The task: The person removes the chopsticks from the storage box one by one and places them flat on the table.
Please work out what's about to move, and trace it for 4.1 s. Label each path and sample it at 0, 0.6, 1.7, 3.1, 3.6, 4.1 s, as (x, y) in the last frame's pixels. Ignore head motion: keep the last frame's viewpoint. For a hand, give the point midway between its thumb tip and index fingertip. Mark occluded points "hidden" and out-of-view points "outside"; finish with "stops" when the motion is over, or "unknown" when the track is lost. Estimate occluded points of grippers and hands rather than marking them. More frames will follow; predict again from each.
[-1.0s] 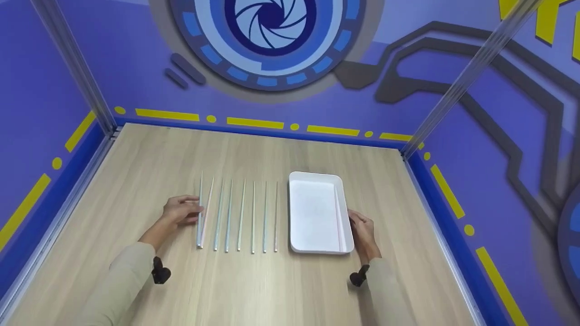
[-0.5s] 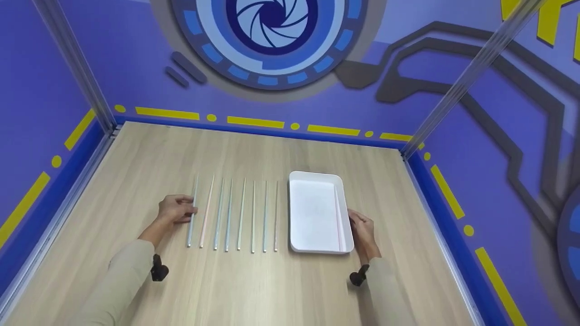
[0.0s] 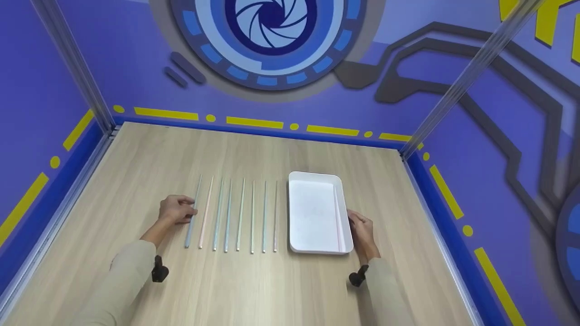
pink chopstick: (337, 217) (337, 217) (337, 217) (326, 217) (322, 216) (322, 210)
left hand: (199, 209) (213, 190) (333, 209) (329, 217) (328, 215) (326, 211)

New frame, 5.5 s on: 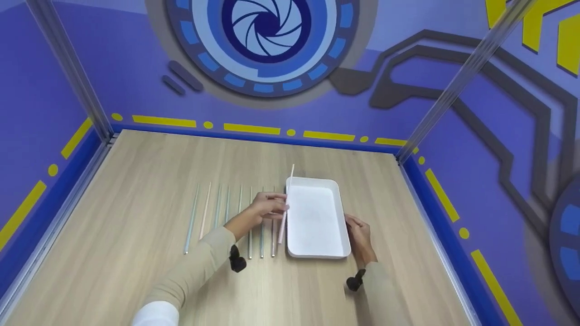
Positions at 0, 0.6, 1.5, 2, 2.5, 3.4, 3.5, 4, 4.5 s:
pink chopstick: (286, 205) (254, 202) (203, 205) (181, 211) (178, 217) (176, 221) stops
left hand: (291, 205) (259, 203) (208, 205) (187, 210) (184, 217) stops

